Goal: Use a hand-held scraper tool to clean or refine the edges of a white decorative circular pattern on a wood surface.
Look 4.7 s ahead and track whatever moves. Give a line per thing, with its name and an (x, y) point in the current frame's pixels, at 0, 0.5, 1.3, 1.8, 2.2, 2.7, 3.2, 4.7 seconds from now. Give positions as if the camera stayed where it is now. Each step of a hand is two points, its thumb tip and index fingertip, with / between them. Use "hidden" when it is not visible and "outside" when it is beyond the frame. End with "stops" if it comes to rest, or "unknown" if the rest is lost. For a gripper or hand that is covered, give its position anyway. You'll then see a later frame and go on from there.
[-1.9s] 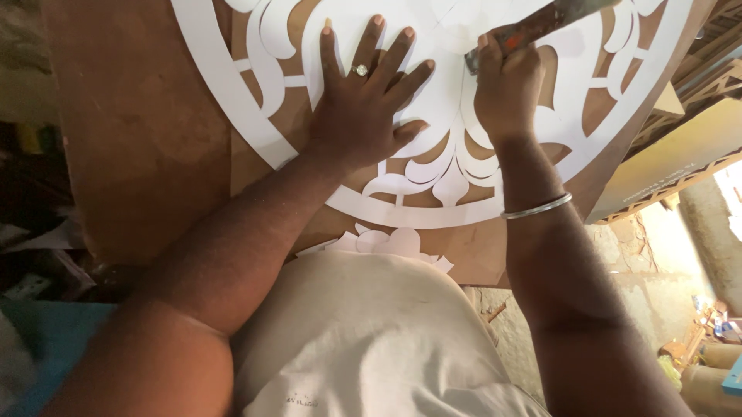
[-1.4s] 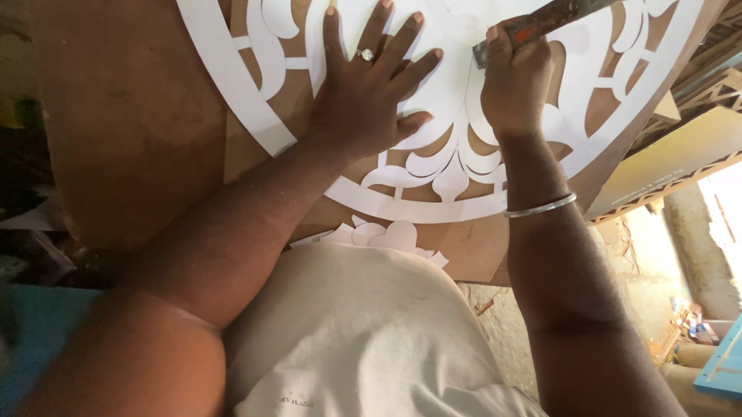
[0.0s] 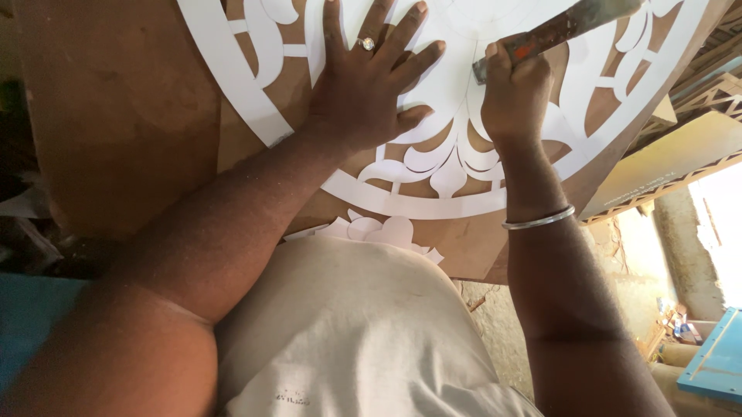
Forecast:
flat metal scraper blade: (556, 30) (554, 38) (551, 50) (573, 30) (571, 31) (568, 17) (562, 15) (562, 36)
right hand: (495, 47)/(489, 69) (491, 57)/(486, 82) (492, 68)/(485, 82) (507, 30)/(498, 44) (507, 29)/(494, 44) (506, 22)/(499, 57) (503, 23)/(497, 55) (496, 53)/(491, 84)

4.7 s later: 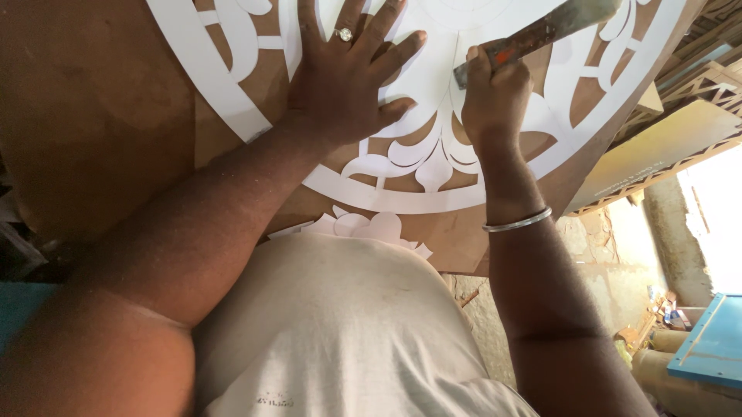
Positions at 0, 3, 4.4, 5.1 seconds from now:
flat metal scraper blade: (538, 35) (492, 47) (503, 80) outside
white circular decorative cutout: (448, 23) hidden hidden outside
right hand: (476, 51)/(472, 82) (436, 10)/outside (464, 44)/(467, 30) outside

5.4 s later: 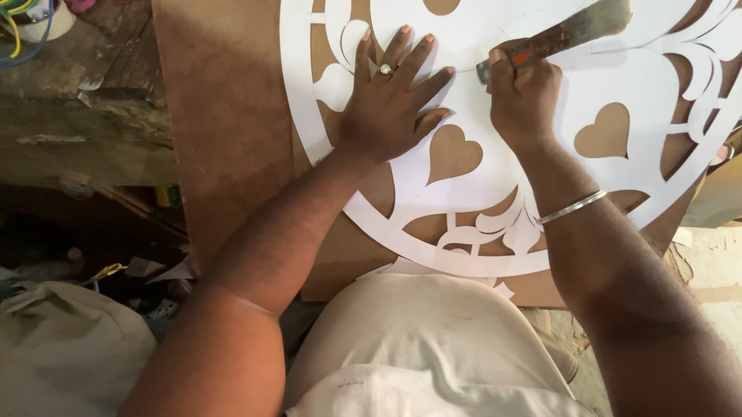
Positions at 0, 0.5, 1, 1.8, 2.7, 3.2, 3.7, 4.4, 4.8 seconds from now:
flat metal scraper blade: (554, 41) (529, 24) (529, 18) (534, 39) (565, 58) (558, 55) (598, 126) (580, 135) (579, 123)
left hand: (450, 114)/(446, 71) (449, 112)/(445, 71) (449, 111)/(447, 71) (448, 101)/(453, 72) (439, 94)/(441, 91) (444, 151)/(448, 132) (444, 150)/(437, 96) (449, 138)/(434, 81) (450, 140)/(435, 88)
right hand: (499, 52)/(492, 62) (492, 46)/(492, 50) (487, 53)/(487, 64) (482, 62)/(478, 68) (507, 58)/(497, 61) (503, 58)/(494, 59) (544, 111)/(543, 99) (542, 117)/(542, 106) (541, 107)/(539, 95)

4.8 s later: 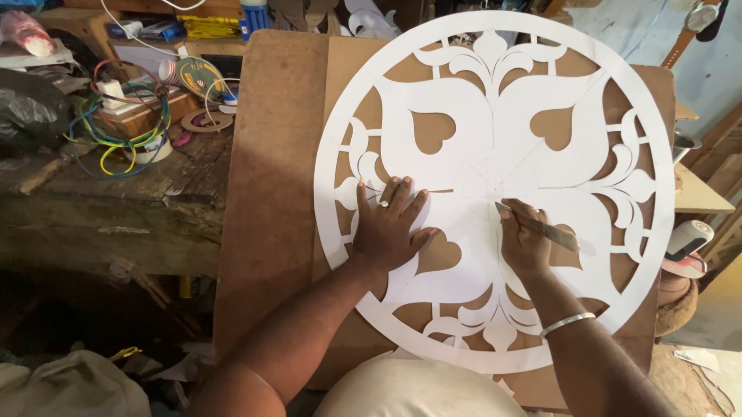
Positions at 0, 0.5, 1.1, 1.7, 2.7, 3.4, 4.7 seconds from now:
flat metal scraper blade: (538, 225) (540, 225) (557, 233) (549, 226) (527, 207) (520, 213) (544, 216)
left hand: (434, 231)/(422, 192) (444, 236)/(432, 192) (461, 248)/(442, 192) (461, 244)/(440, 188) (462, 241)/(433, 206) (461, 239)/(427, 224) unknown
right hand: (507, 211)/(505, 202) (506, 209)/(505, 199) (514, 224)/(509, 221) (506, 222)/(501, 224) (512, 211)/(508, 227) (508, 217)/(507, 240) (502, 232)/(501, 235)

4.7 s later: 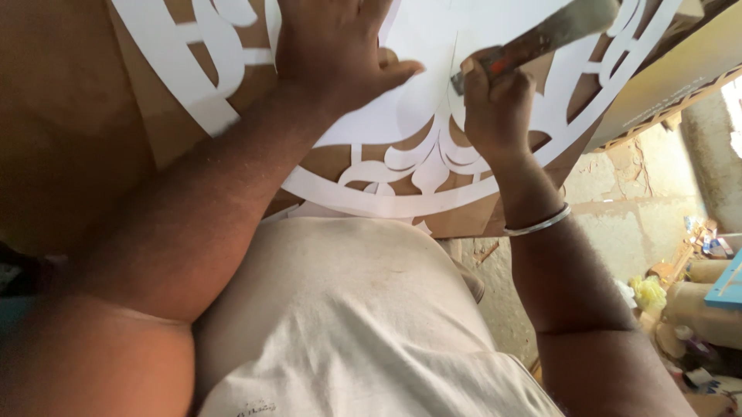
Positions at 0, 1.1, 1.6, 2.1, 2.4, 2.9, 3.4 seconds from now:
flat metal scraper blade: (536, 43) (555, 34) (549, 17) (544, 30) (541, 39) (535, 47) (547, 33)
right hand: (471, 64)/(466, 69) (490, 33)/(476, 42) (485, 31)/(474, 57) (479, 45)/(471, 67) (484, 60)/(473, 84) (478, 69)/(470, 98) (470, 53)/(464, 57)

